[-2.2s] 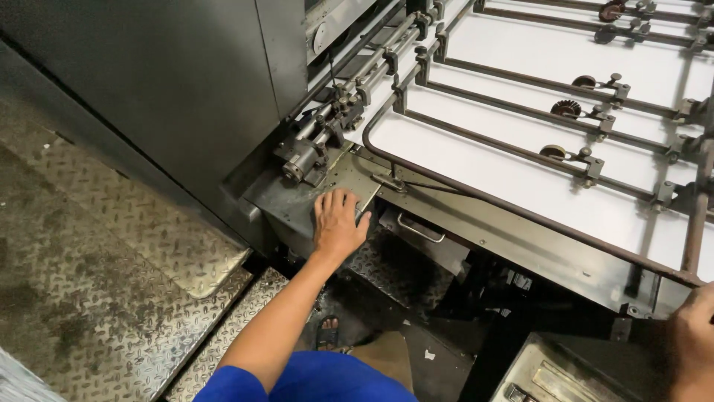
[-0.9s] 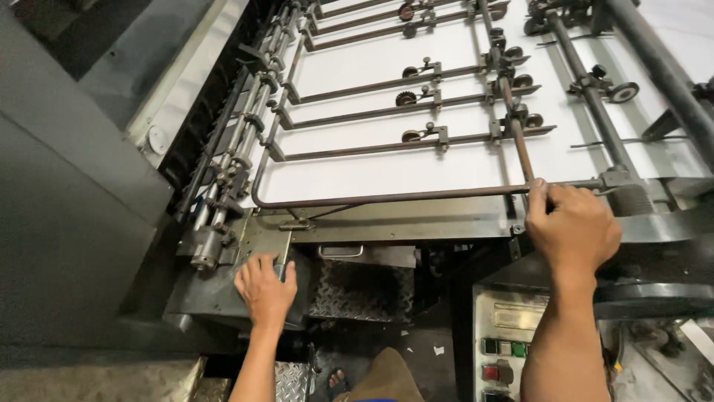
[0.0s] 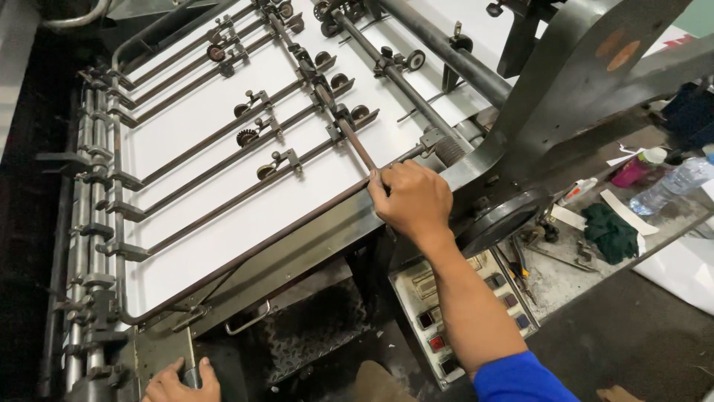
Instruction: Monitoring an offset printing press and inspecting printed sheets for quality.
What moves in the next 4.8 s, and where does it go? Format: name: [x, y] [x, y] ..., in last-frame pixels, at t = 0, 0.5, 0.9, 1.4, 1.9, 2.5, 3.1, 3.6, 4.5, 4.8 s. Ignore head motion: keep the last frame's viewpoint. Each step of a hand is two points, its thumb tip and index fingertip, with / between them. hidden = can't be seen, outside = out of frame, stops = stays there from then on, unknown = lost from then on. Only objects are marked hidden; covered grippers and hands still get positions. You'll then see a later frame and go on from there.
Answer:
right hand: [373, 171]/[387, 188] [369, 173]/[382, 190] [389, 173]/[399, 182] [411, 161]/[415, 151] [414, 163]/[413, 154] [380, 174]/[393, 191] [396, 175]/[401, 181] [400, 174]/[403, 179] stops

